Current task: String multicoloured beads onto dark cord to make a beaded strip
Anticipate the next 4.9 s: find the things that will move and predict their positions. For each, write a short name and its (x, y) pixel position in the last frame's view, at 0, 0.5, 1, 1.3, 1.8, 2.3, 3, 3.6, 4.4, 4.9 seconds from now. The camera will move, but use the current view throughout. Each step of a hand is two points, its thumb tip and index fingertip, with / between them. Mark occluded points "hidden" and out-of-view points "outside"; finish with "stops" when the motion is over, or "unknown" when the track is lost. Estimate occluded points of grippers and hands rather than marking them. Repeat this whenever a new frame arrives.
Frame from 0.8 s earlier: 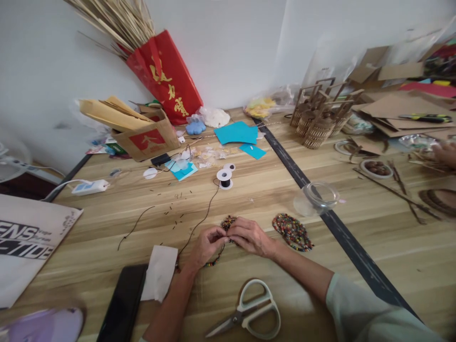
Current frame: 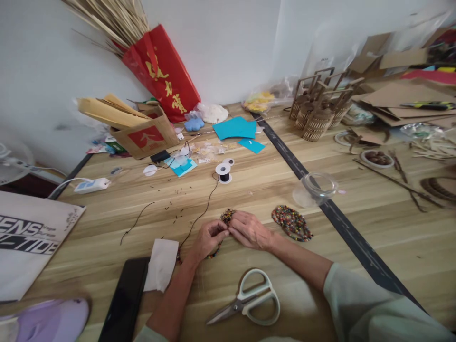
left hand: (230, 233)/(226, 234) (228, 241)/(224, 239) (226, 239)/(223, 238) (225, 239)/(223, 239) (221, 243)/(223, 242) (215, 241)/(217, 245) (229, 233)/(227, 234) (228, 233)/(228, 235) (227, 231)/(227, 233) (226, 230)/(226, 231)
right hand: (230, 230)/(234, 236) (230, 235)/(232, 239) (230, 235)/(233, 240) (229, 234)/(234, 240) (230, 233)/(234, 239) (230, 232)/(231, 238) (229, 233)/(230, 238) (228, 232)/(231, 236) (229, 231)/(229, 234) (242, 207)/(240, 207)

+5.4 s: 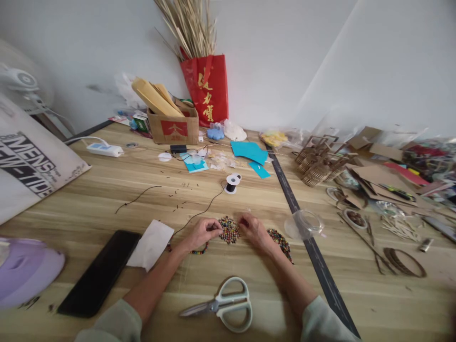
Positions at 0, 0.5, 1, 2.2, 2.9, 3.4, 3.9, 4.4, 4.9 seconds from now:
right hand: (241, 225)/(238, 226) (240, 227)/(237, 229) (229, 232)/(227, 232) (227, 235)/(225, 236) stops

